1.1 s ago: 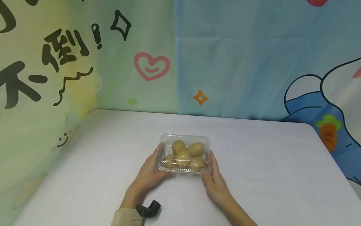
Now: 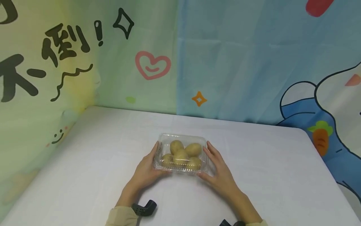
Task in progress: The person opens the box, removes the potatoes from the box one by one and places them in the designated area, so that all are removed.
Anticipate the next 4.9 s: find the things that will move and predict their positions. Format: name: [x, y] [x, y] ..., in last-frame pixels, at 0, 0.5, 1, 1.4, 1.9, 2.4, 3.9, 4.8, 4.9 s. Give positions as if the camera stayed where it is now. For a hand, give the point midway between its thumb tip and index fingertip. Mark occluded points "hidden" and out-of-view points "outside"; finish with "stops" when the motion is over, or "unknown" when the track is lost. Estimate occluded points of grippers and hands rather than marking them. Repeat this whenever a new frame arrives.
right hand: [204, 159] [204, 157] [204, 153] [204, 153] [204, 152] [203, 148] [208, 141] [190, 149] [188, 149]

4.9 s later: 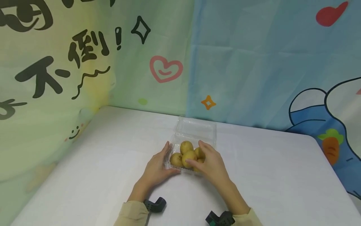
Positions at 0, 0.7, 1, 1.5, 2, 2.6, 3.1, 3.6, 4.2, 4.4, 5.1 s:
smooth yellow potato: [189, 159] [189, 158] [189, 159] [189, 158] [189, 158] [189, 158] [189, 158] [189, 159] [193, 156] [200, 153] [218, 146]
right hand: [197, 150] [192, 155] stops

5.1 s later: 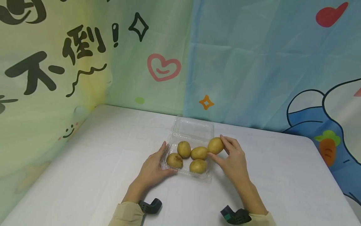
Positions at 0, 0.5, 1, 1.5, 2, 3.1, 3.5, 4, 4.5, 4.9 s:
smooth yellow potato: [215, 146] [224, 145] [230, 145] [238, 145] [237, 148] stops
right hand: [218, 144] [226, 143] [232, 144] [239, 145] stops

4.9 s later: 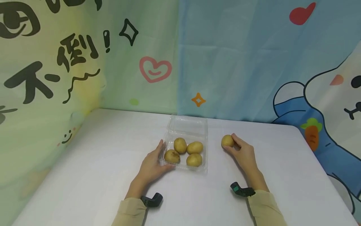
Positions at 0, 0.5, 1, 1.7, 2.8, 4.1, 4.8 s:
right hand: [231, 140] [233, 138] [227, 134] [206, 141] [180, 153] [176, 156] [175, 155]

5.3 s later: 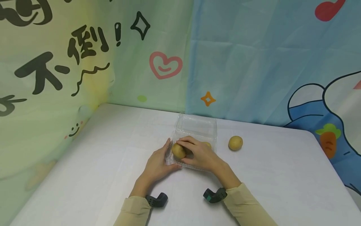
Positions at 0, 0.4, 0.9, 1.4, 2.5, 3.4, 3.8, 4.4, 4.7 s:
yellow potato with brown blemish: [179, 151] [183, 147] [185, 145] [189, 143] [225, 146] [255, 146] stops
right hand: [183, 150] [186, 147] [187, 144] [190, 141] [227, 146] [256, 143] stops

